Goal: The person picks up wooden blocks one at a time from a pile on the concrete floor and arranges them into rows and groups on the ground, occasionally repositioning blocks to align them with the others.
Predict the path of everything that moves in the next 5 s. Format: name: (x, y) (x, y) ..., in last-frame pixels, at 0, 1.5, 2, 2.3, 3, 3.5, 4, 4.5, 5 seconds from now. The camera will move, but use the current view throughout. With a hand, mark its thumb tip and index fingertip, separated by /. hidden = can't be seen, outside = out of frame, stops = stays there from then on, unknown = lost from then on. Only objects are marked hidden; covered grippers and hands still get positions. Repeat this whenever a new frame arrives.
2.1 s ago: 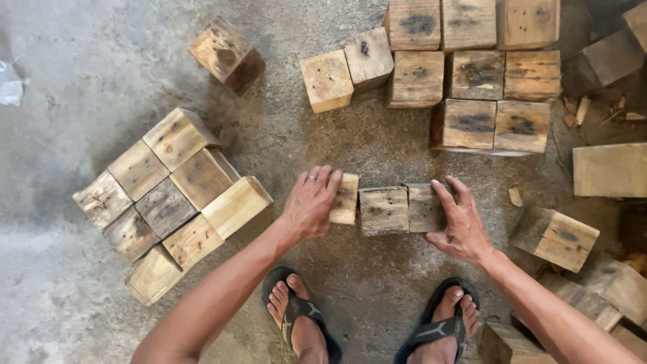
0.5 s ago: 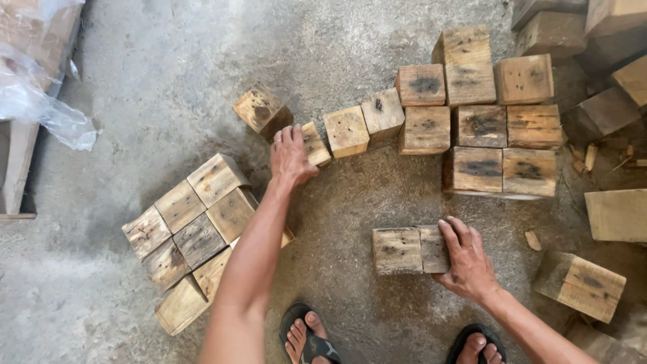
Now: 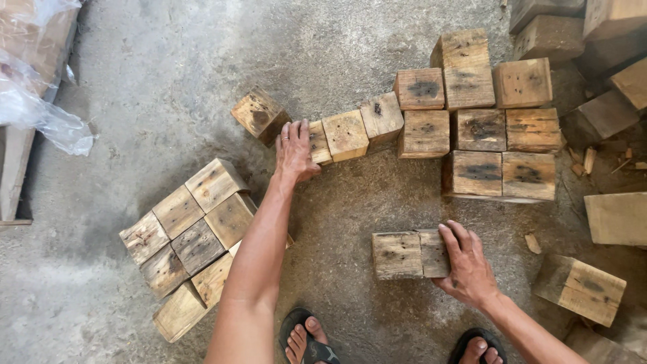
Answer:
weathered grey-beige wooden block: (396, 255) (400, 255) (353, 252) (353, 247) (354, 253) (353, 254) (370, 258) (365, 261) (257, 328)
dark grey wooden block: (437, 253) (429, 256) (398, 262) (404, 261) (406, 263) (405, 264) (403, 263) (403, 264) (302, 302)
yellow-brown wooden block with dark spot: (580, 289) (580, 289) (580, 289) (580, 289) (531, 287) (444, 268) (448, 268) (447, 265) (338, 280)
left hand: (320, 171)/(305, 115) (388, 287)/(393, 226) (390, 285)/(392, 229) (379, 289)/(388, 230) (381, 291)/(387, 234) (380, 291)/(386, 236) (379, 299)/(380, 231) (375, 293)/(378, 237) (295, 346)/(267, 293)
right hand: (434, 278)/(441, 223) (433, 278)/(437, 226) (402, 286)/(406, 235) (417, 295)/(425, 238) (527, 319)/(551, 260) (447, 298)/(447, 241) (447, 305)/(457, 235) (446, 295)/(464, 237) (352, 306)/(339, 241)

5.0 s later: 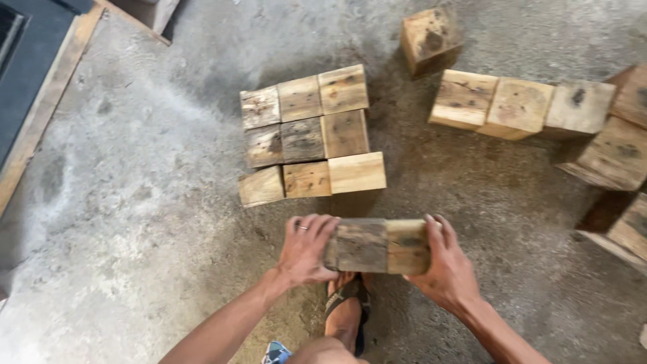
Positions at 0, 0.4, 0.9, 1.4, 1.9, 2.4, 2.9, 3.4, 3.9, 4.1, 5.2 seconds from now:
weathered grey-beige wooden block: (321, 244) (269, 220) (265, 224) (264, 223) (264, 223) hidden hidden hidden hidden hidden hidden
dark grey wooden block: (362, 245) (310, 222) (307, 222) (304, 221) (304, 221) hidden hidden hidden hidden hidden hidden
yellow-brown wooden block with dark spot: (407, 247) (353, 219) (350, 217) (348, 217) (348, 217) hidden hidden hidden hidden hidden hidden
orange-tan wooden block with dark stain: outside outside outside outside outside outside outside outside outside outside (542, 260)
left hand: (337, 276)/(336, 218) (303, 254)/(269, 205) (291, 251)/(239, 224) (296, 251)/(244, 222) (394, 298)/(407, 283) (453, 253)/(476, 249) (422, 295)/(453, 288) (441, 315)/(472, 314) (478, 338)/(509, 325) outside/(553, 337) (503, 279)/(535, 215)
right hand: (408, 277)/(433, 213) (363, 250)/(388, 201) (367, 238)/(375, 209) (399, 282)/(402, 253) outside outside outside outside outside outside outside

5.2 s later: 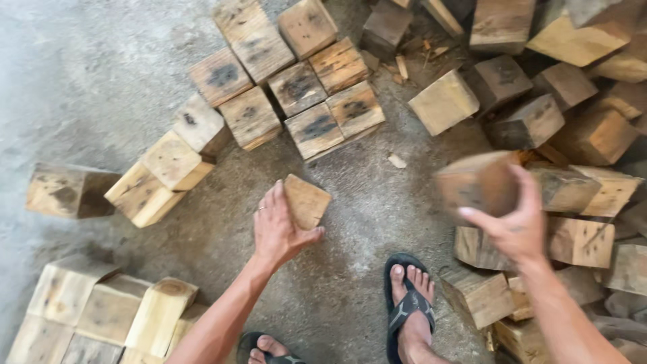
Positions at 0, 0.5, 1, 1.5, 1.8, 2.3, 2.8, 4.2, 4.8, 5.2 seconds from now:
orange-tan wooden block with dark stain: (304, 201) (324, 214) (318, 226) (316, 222) (316, 222) (316, 221) (316, 222) (316, 225) (314, 226) (308, 201)
reddish-brown wooden block: (479, 185) (354, 188) (352, 187) (355, 189) (361, 200) (344, 205) (383, 182) (348, 205) (353, 193) (344, 192)
left hand: (316, 230)/(275, 180) (322, 247)/(301, 185) (309, 258)/(306, 195) (312, 255)/(302, 189) (313, 256)/(303, 190) (312, 256)/(303, 190) (314, 256)/(304, 191) (308, 260)/(302, 192) (303, 258)/(300, 192) (297, 236)/(296, 171)
right hand: (467, 213)/(514, 170) (358, 213)/(369, 173) (347, 206)/(371, 151) (368, 198)/(373, 149) (382, 197)/(375, 166) (340, 209)/(348, 161) (397, 185)/(401, 144) (375, 226)/(357, 169) (368, 215)/(391, 175) (361, 205)/(373, 160)

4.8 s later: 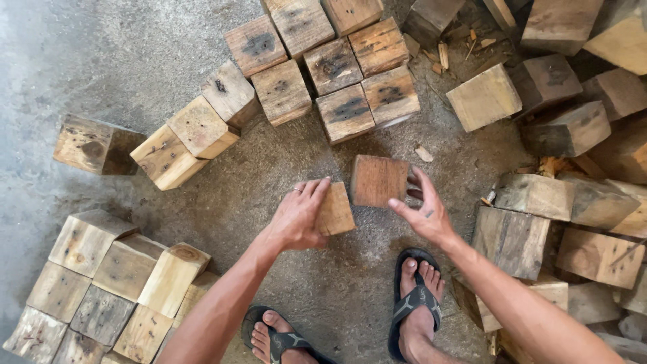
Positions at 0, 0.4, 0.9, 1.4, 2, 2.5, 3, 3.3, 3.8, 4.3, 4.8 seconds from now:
orange-tan wooden block with dark stain: (335, 209) (331, 185) (307, 185) (296, 203) (294, 149) (302, 142) (361, 137) (445, 146) (440, 129) (455, 108) (450, 112)
reddish-brown wooden block: (380, 181) (371, 180) (369, 181) stops
tan wooden block with grey-brown end: (483, 97) (483, 97) (483, 97) (483, 97) (483, 97) (483, 97) (483, 97) (471, 97) (476, 95) (485, 64) (480, 61)
left hand: (319, 240)/(323, 175) (315, 218)/(321, 153) (301, 212)/(280, 150) (298, 236)/(265, 184) (302, 182)/(264, 143) (309, 173)/(289, 131) (370, 171)/(330, 115) (426, 180)/(408, 120) (441, 167)/(396, 124) (480, 144)/(416, 117) (470, 224)/(459, 196)
right hand: (389, 205)/(416, 168) (383, 195)/(400, 151) (381, 194)/(390, 156) (381, 193)/(387, 154) (381, 194)/(383, 159) (380, 194)/(382, 158) (489, 110)/(525, 87) (467, 128)/(478, 110) (463, 126)/(511, 89) (484, 84)/(501, 63) (448, 83)/(500, 46)

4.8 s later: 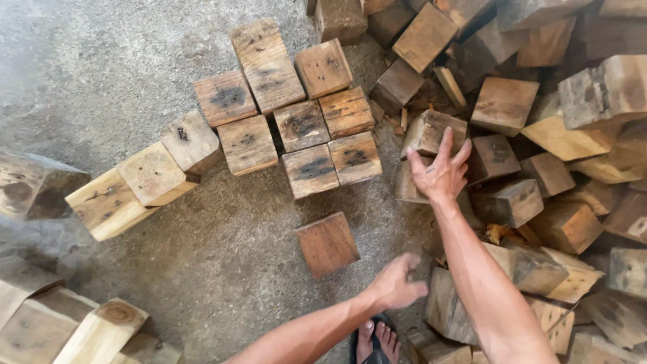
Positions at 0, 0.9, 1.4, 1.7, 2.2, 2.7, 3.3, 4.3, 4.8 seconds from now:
tan wooden block with grey-brown end: (435, 136) (433, 134) (416, 163) (404, 135) stops
large grey-brown streaked wooden block: (450, 306) (450, 306) (450, 306) (450, 306) (450, 306) (450, 306) (426, 245) (420, 223) (420, 223)
pale cream wooden block: (499, 260) (499, 260) (499, 260) (499, 260) (499, 260) (499, 260) (499, 260) (481, 265) (438, 301)
left hand: (424, 288)/(415, 257) (368, 309)/(365, 297) (354, 312)/(351, 298) (352, 318)/(349, 302) (334, 327)/(332, 303) (307, 328)/(311, 311) (315, 336)/(323, 321) (303, 337)/(314, 321) (311, 291)/(315, 244)
right hand: (407, 152)/(452, 125) (407, 148)/(462, 124) (401, 185)/(439, 150) (390, 160)/(427, 127) (478, 159)/(485, 147) (480, 315)/(521, 297) (408, 274)/(461, 233) (477, 290)/(500, 238) (440, 328)/(455, 276)

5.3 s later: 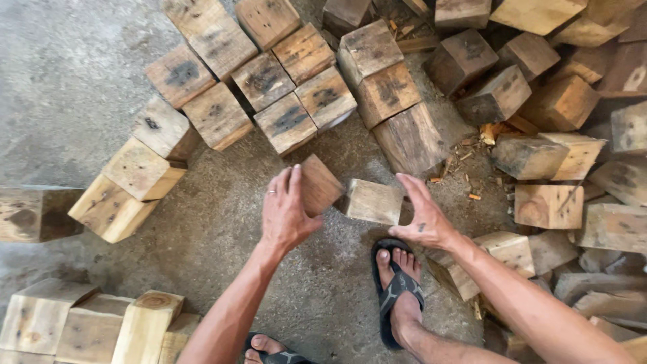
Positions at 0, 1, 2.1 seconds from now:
reddish-brown wooden block: (316, 185) (290, 188) (290, 188)
pale cream wooden block: (372, 202) (348, 243) (315, 243)
dark olive-grey wooden block: (528, 158) (528, 158) (474, 170)
left hand: (318, 219)/(294, 165) (326, 277)/(316, 224) (294, 280)/(285, 228)
right hand: (390, 234)/(398, 175) (417, 203)/(419, 191) (492, 159)/(504, 135)

